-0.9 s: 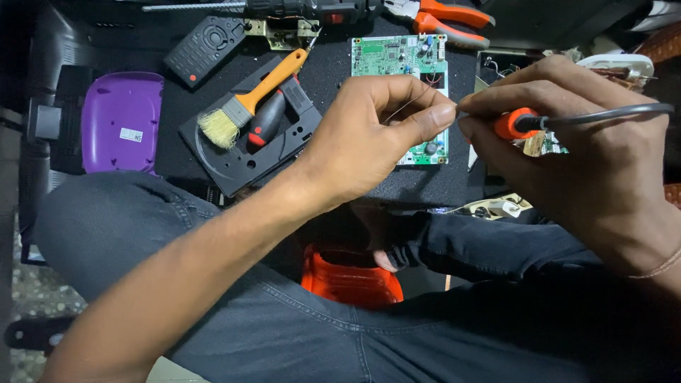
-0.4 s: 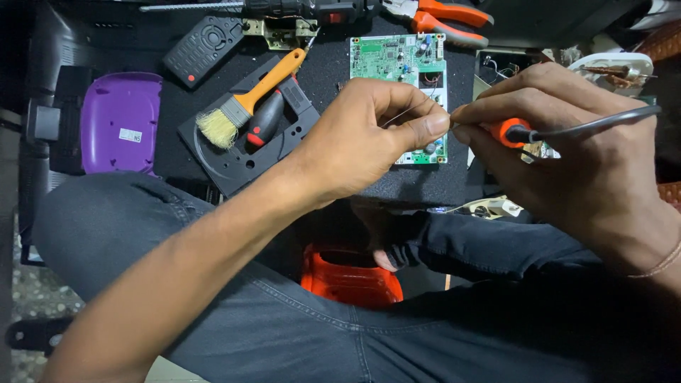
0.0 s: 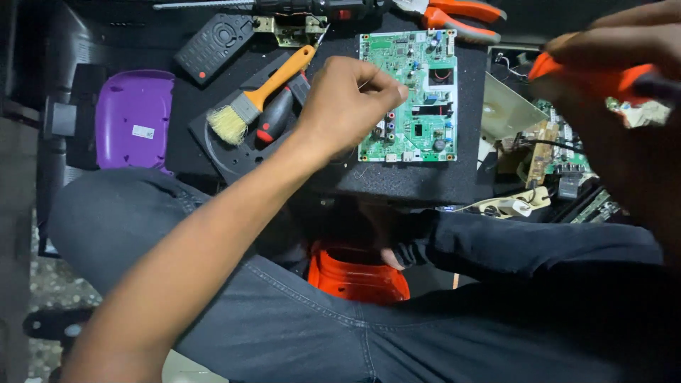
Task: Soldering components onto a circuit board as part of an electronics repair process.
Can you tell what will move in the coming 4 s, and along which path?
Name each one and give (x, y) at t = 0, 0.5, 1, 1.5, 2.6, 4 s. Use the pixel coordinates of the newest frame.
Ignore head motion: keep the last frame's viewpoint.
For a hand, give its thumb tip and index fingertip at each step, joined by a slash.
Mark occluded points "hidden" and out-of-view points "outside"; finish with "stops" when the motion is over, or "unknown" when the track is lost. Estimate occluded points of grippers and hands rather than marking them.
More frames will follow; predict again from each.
orange-handled soldering iron: (585, 77) (618, 64) (610, 73) (608, 77) (596, 78) (583, 77)
thin piece of wire: (367, 83) (396, 109) (399, 116) stops
left hand: (408, 90)/(403, 101) (390, 102)/(389, 118) (384, 101)/(384, 121) (380, 100)/(382, 117) (384, 102)/(383, 113) (396, 109)/(388, 109)
right hand: (541, 77)/(561, 50) (578, 68)/(595, 46) (563, 74)/(577, 64) (563, 76)/(575, 69) (555, 82)/(574, 99) (546, 81)/(572, 89)

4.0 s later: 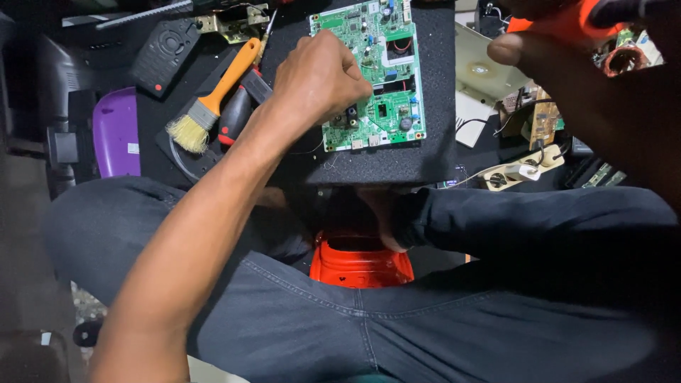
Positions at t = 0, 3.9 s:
orange-handled soldering iron: (553, 23) (539, 15)
thin piece of wire: (368, 96) (326, 65)
left hand: (366, 89)/(357, 92) (345, 76)/(345, 73)
right hand: (509, 36)/(546, 39) outside

